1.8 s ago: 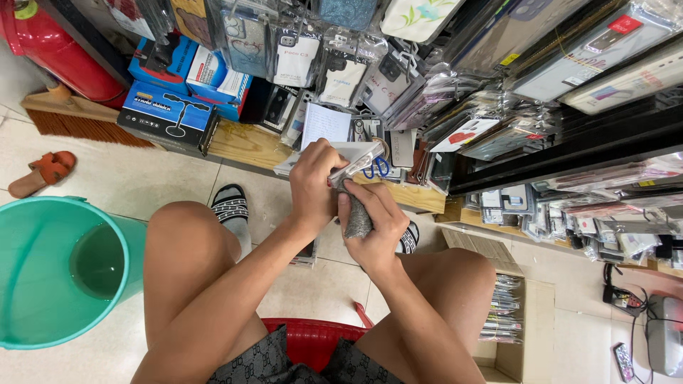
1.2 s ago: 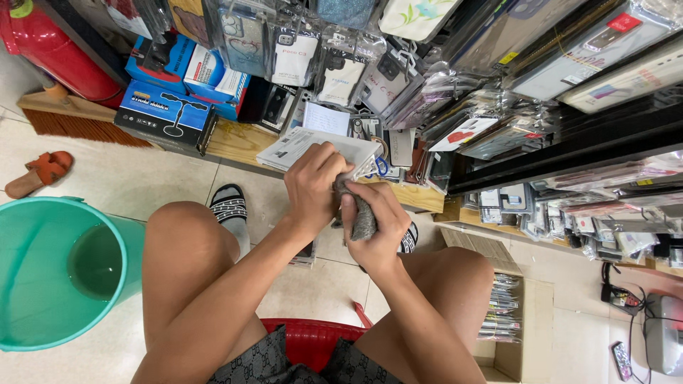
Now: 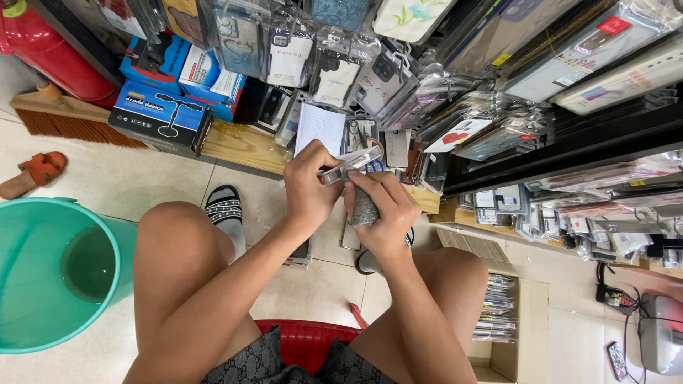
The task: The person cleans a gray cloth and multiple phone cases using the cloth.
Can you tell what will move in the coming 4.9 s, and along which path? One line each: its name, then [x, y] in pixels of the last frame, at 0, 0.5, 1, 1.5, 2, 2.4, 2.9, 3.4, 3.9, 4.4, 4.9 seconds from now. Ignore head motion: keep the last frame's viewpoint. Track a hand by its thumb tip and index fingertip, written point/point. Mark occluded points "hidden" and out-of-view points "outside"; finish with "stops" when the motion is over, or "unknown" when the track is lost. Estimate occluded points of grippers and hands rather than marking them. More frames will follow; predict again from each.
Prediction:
gray cloth: [363, 207] [396, 182] [371, 193] [366, 195] [369, 193] [391, 180] [399, 181] [375, 180] [383, 181] [334, 202] [322, 220]
black phone case in clear package: [348, 165] [346, 176] [336, 180] [334, 180] [333, 176] [334, 164] [340, 171] [319, 157] [307, 134] [288, 121] [296, 119]
left hand: [347, 163]/[335, 172] [359, 185]/[339, 172] [349, 191]/[336, 182] [348, 192]/[333, 182] [349, 188]/[332, 176] [345, 175]/[330, 165] [352, 173]/[339, 171] [329, 142]/[309, 131] [272, 103]/[271, 117] [299, 117]/[295, 118] [324, 126]/[309, 122]
right hand: [352, 181]/[348, 178] [403, 165]/[393, 151] [352, 192]/[354, 176] [356, 191]/[357, 180] [362, 180]/[358, 172] [387, 168]/[388, 156] [388, 163]/[383, 157] [367, 176]/[362, 148] [377, 161]/[375, 158] [331, 185]/[320, 200] [318, 193]/[312, 192]

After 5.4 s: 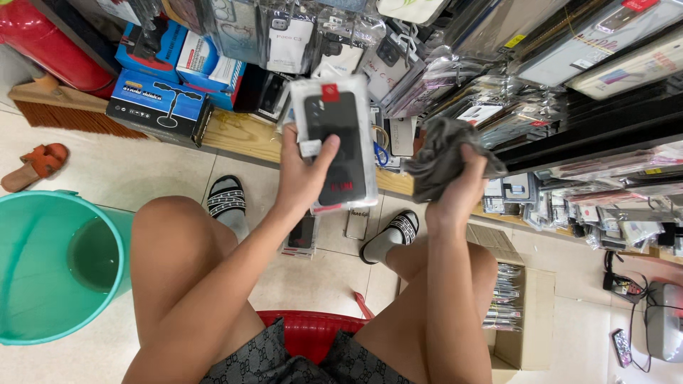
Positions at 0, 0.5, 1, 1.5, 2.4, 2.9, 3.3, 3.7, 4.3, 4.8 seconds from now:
gray cloth: [443, 158] [490, 160] [505, 184] [494, 174] [473, 150] [384, 151] [328, 183] [368, 149] [337, 164] [329, 173]
black phone case in clear package: [334, 143] [360, 218] [351, 224] [351, 231] stops
black phone case in clear package: [301, 233] [301, 233] [301, 233] [301, 233] [372, 233] [356, 162] [343, 137] [348, 181] [339, 134] [336, 125]
left hand: [343, 139]/[317, 129] [360, 216]/[344, 204] [345, 225]/[338, 216] [331, 216]/[319, 204] [374, 236]/[353, 219] [335, 140]/[368, 137] [320, 130]/[366, 146] [353, 145]/[375, 152] [321, 125]/[352, 131] [317, 122]/[352, 130]
right hand: [459, 139]/[461, 140] [524, 150]/[509, 150] [537, 178]/[514, 162] [524, 168]/[499, 151] [524, 146]/[482, 129] [389, 166]/[378, 126] [329, 218]/[316, 165] [365, 165]/[367, 115] [340, 183]/[332, 131] [329, 192]/[331, 139]

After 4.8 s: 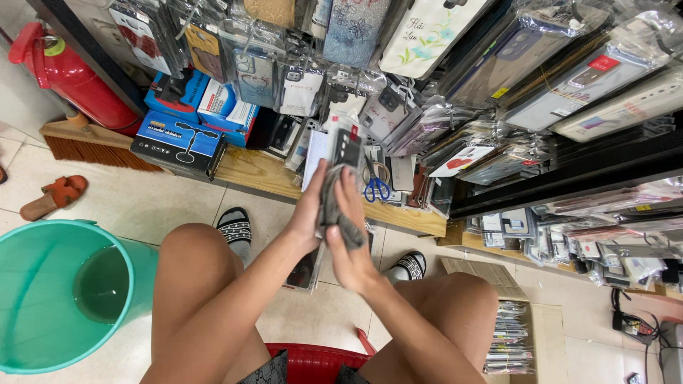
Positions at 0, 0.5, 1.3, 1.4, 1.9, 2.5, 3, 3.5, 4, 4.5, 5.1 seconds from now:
gray cloth: [337, 208] [386, 174] [369, 183] [390, 172] [335, 211] [343, 209] [385, 175] [369, 193] [417, 182] [372, 196] [383, 216]
black phone case in clear package: [344, 165] [360, 211] [350, 214] [364, 221] [347, 162] [345, 168] [357, 215] [327, 153] [374, 202] [335, 151] [344, 162]
left hand: [327, 162]/[358, 169] [350, 182]/[374, 190] [349, 176]/[383, 187] [356, 190]/[378, 197] [327, 155]/[365, 168] [337, 165]/[350, 161] [371, 198]/[354, 170] [320, 152]/[303, 131] [361, 197]/[348, 156] [323, 151]/[302, 117] [329, 156]/[321, 146]
right hand: [337, 226]/[340, 178] [382, 177]/[386, 138] [364, 192]/[369, 151] [386, 179]/[395, 142] [336, 220]/[336, 177] [340, 217]/[346, 177] [379, 180]/[386, 144] [367, 186]/[370, 163] [418, 174]/[426, 149] [358, 201]/[378, 165] [363, 203]/[375, 187]

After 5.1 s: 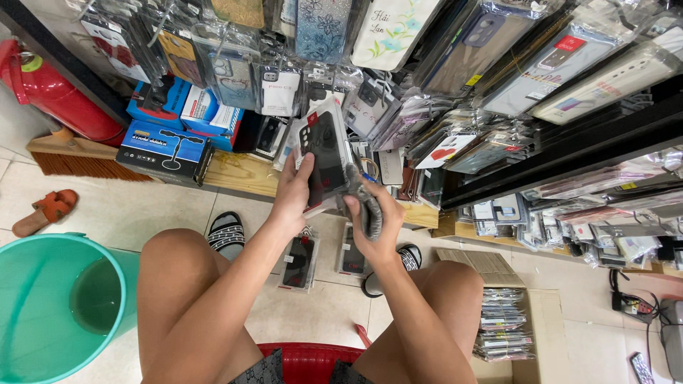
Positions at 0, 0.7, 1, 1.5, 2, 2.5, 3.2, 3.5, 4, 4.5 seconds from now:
gray cloth: [366, 208] [337, 219] [381, 191] [346, 216] [415, 187] [389, 186] [356, 189] [362, 186] [366, 187] [360, 196]
black phone case in clear package: [326, 158] [315, 152] [320, 156] [340, 170] [360, 205] [349, 206] [337, 191] [340, 186] stops
left hand: [310, 153]/[304, 144] [298, 148]/[291, 145] [305, 151]/[294, 146] [335, 167]/[326, 147] [373, 214]/[359, 173] [355, 195]/[363, 182] [321, 159]/[356, 170] [325, 164]/[352, 167] [341, 155]/[338, 150] [346, 159]/[337, 152]
right hand: [345, 197]/[356, 180] [317, 202]/[336, 196] [375, 180]/[380, 177] [327, 208]/[336, 200] [404, 170]/[409, 169] [375, 173]/[378, 169] [344, 180]/[348, 168] [353, 178]/[357, 167] [360, 178]/[359, 170] [355, 189]/[355, 181]

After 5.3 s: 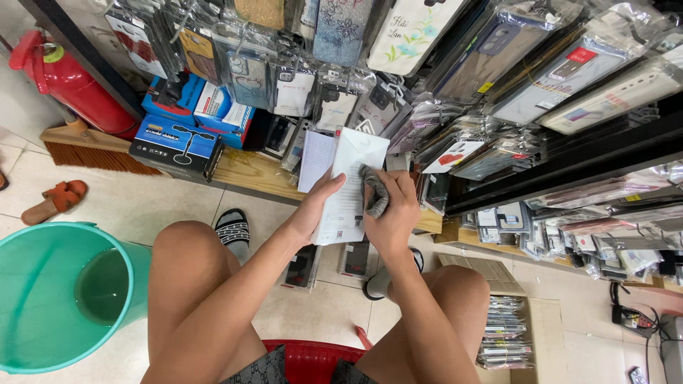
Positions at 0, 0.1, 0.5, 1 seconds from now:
gray cloth: [374, 192] [370, 197] [394, 179] [351, 204]
left hand: [360, 157]/[349, 152] [361, 156]/[350, 151] [364, 159]/[352, 155] [332, 158]/[372, 181]
right hand: [370, 184]/[370, 176] [362, 189]/[365, 181] [387, 171]/[388, 161] [342, 196]/[341, 177]

